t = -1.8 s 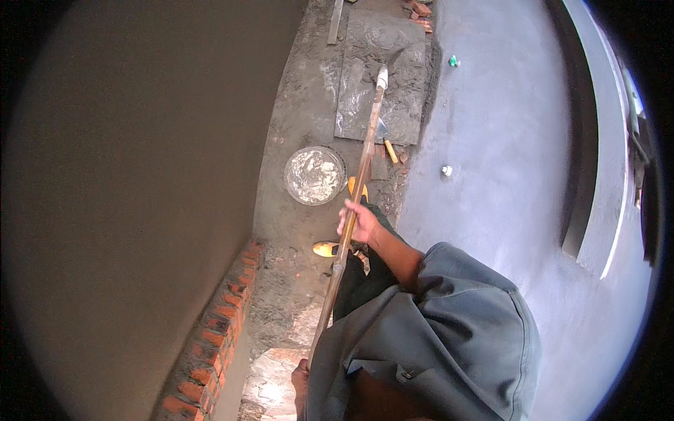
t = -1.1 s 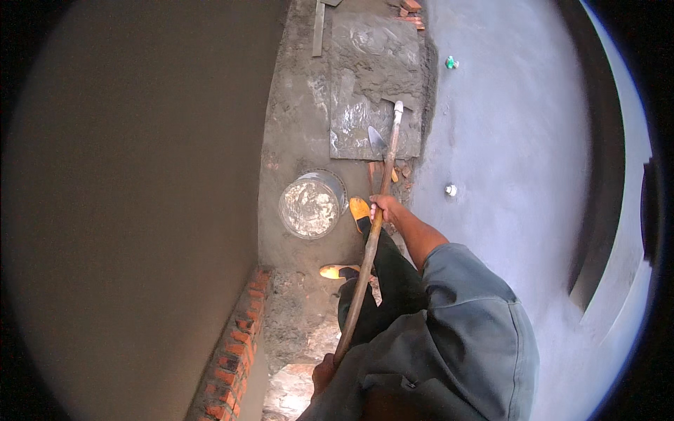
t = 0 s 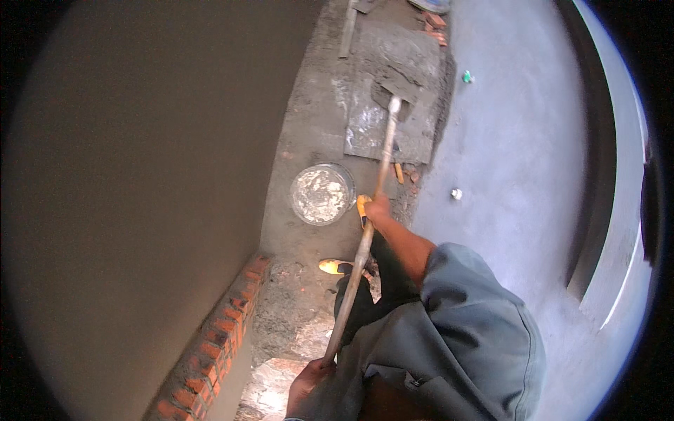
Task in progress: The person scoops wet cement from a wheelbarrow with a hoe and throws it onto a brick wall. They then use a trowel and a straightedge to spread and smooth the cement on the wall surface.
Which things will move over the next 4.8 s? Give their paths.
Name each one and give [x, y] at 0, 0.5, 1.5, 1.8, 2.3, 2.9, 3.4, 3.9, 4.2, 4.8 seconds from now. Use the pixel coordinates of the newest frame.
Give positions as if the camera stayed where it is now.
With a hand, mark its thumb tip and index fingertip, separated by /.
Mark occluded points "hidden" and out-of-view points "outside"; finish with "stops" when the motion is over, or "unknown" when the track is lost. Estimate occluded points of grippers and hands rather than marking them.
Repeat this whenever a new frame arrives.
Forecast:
long wooden-handled shovel: [373, 216] [325, 252] [365, 183] [367, 208] [353, 229] [341, 201] [362, 216] [315, 238] [290, 236] [370, 210]
left hand: [329, 375]/[331, 376] [292, 413]/[289, 410] [328, 348]/[318, 347] [304, 361]/[297, 362] [300, 400]/[299, 400] [293, 349]/[283, 352] [315, 359]/[309, 364] [268, 394]/[259, 399] [213, 399]/[200, 393] [317, 347]/[313, 349]
right hand: [368, 204]/[373, 201] [314, 237]/[318, 239] [359, 159]/[362, 163] [366, 186]/[368, 191] [349, 208]/[349, 212] [342, 164]/[346, 167] [359, 186]/[362, 194] [313, 202]/[318, 209] [291, 209]/[294, 216] [367, 186]/[370, 189]

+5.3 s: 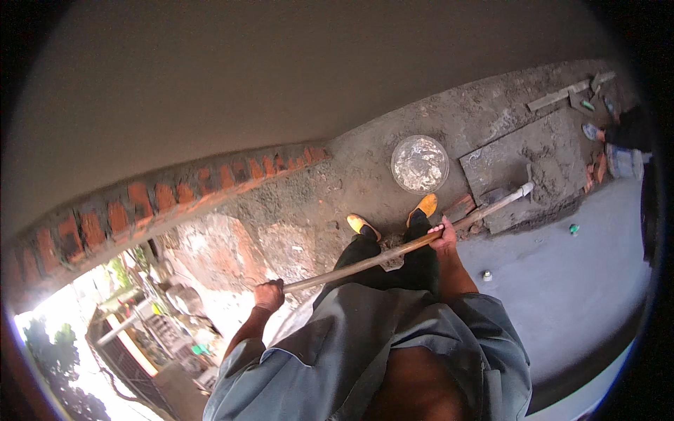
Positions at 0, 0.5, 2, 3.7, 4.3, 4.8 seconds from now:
long wooden-handled shovel: [416, 244] [365, 261] [264, 264] [193, 289] [179, 294] [177, 303]
left hand: [280, 289]/[279, 288] [256, 304]/[255, 301] [218, 291]/[218, 290] [177, 301]/[178, 300] [171, 313]/[172, 312] [171, 324]/[172, 324]
right hand: [444, 216]/[443, 224] [408, 224]/[405, 234] [317, 219]/[312, 230] [212, 270]/[208, 274] [190, 275]/[187, 279] [185, 286]/[183, 289]

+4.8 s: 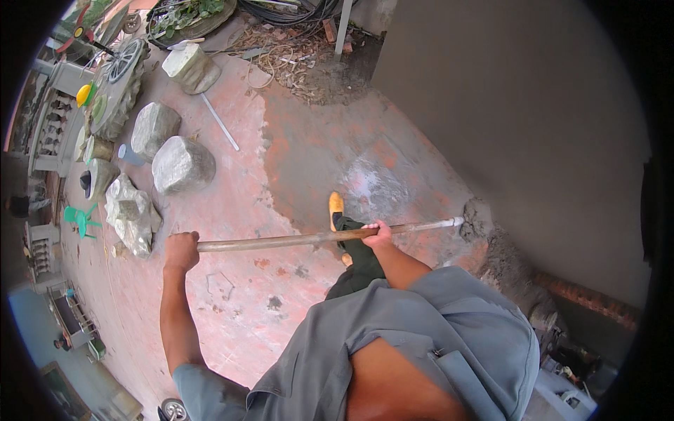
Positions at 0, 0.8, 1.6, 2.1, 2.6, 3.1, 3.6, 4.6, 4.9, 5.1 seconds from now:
long wooden-handled shovel: [337, 236] [237, 171] [233, 110] [241, 95] [281, 136] [330, 189] [403, 223] [520, 291] [529, 295] [536, 299]
left hand: [192, 245]/[193, 244] [115, 209]/[116, 209] [123, 112]/[122, 111] [121, 89]/[121, 86] [161, 91]/[165, 84] [221, 75]/[226, 65] [301, 78]/[309, 73] [498, 167]/[496, 159] [510, 189]/[507, 180] [522, 201]/[518, 192]
right hand: [378, 220]/[378, 225] [273, 161]/[273, 164] [272, 121]/[273, 122] [275, 106]/[275, 109] [295, 132]/[296, 137] [345, 190]/[344, 191] [415, 217]/[414, 217] [521, 269]/[519, 270] [533, 276]/[532, 277] [545, 287]/[544, 288]

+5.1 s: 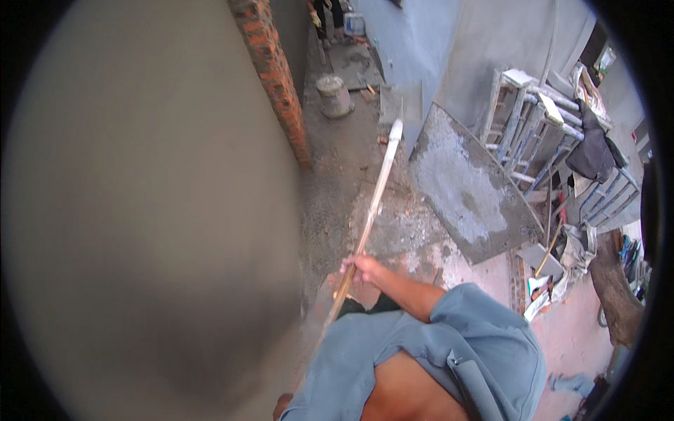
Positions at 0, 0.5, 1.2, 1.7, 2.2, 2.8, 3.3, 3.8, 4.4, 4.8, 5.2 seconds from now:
long wooden-handled shovel: [361, 245] [353, 177] [353, 102] [344, 78] [341, 63] [353, 59] [353, 61] [345, 79] [359, 72] stops
left hand: [299, 393]/[293, 391] [298, 326]/[290, 330] [312, 185]/[304, 197] [308, 117]/[299, 122] [322, 50]/[314, 49] [345, 53]/[339, 53] [344, 69]/[342, 71] [333, 70]/[329, 71] [362, 77]/[360, 79] [365, 84]/[364, 87] [372, 95]/[370, 95]
right hand: [343, 261]/[344, 260] [340, 186]/[341, 186] [345, 106]/[345, 107] [341, 81]/[342, 82] [340, 76]/[340, 77] [354, 70]/[354, 70] [352, 65]/[357, 67] [341, 84]/[343, 84] [356, 77]/[357, 76] [357, 76]/[358, 75] [353, 69]/[357, 69]

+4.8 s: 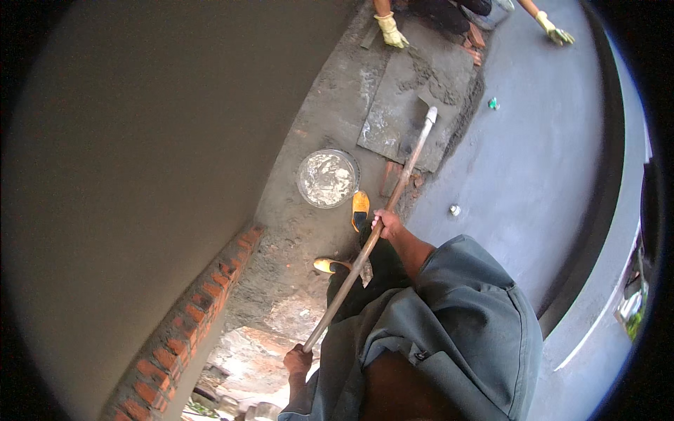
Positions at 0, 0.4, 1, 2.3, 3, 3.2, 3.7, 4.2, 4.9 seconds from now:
long wooden-handled shovel: [378, 226] [371, 235] [368, 227] [386, 201] [320, 300] [294, 311] [253, 329] [234, 346] [245, 381]
left hand: [309, 349]/[304, 351] [307, 357]/[302, 361] [306, 355]/[301, 357] [318, 312]/[311, 312] [279, 364]/[277, 360] [263, 370]/[261, 367] [238, 376]/[236, 373] [222, 384]/[220, 382] [237, 407]/[236, 406]
right hand: [375, 210]/[376, 213] [370, 214]/[373, 223] [365, 207]/[367, 214] [384, 183]/[386, 184] [342, 241]/[343, 243] [322, 242]/[319, 246] [277, 263]/[275, 263] [258, 294]/[257, 293] [258, 347]/[257, 346]

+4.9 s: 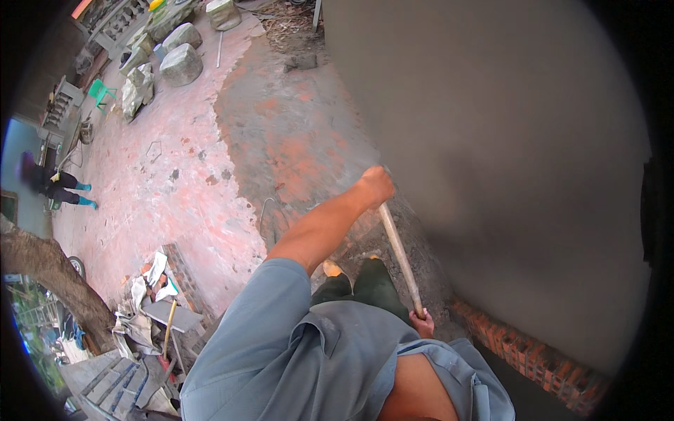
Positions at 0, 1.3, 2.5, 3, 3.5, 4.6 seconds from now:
long wooden-handled shovel: [404, 265] [290, 108] [228, 29] [219, 8] outside outside
left hand: [370, 199]/[372, 196] [238, 60]/[242, 58] [186, 11]/[188, 12] outside outside outside
right hand: [425, 311]/[425, 308] [342, 158]/[341, 156] [258, 48]/[257, 47] [242, 23]/[241, 23] [249, 17]/[247, 17] outside

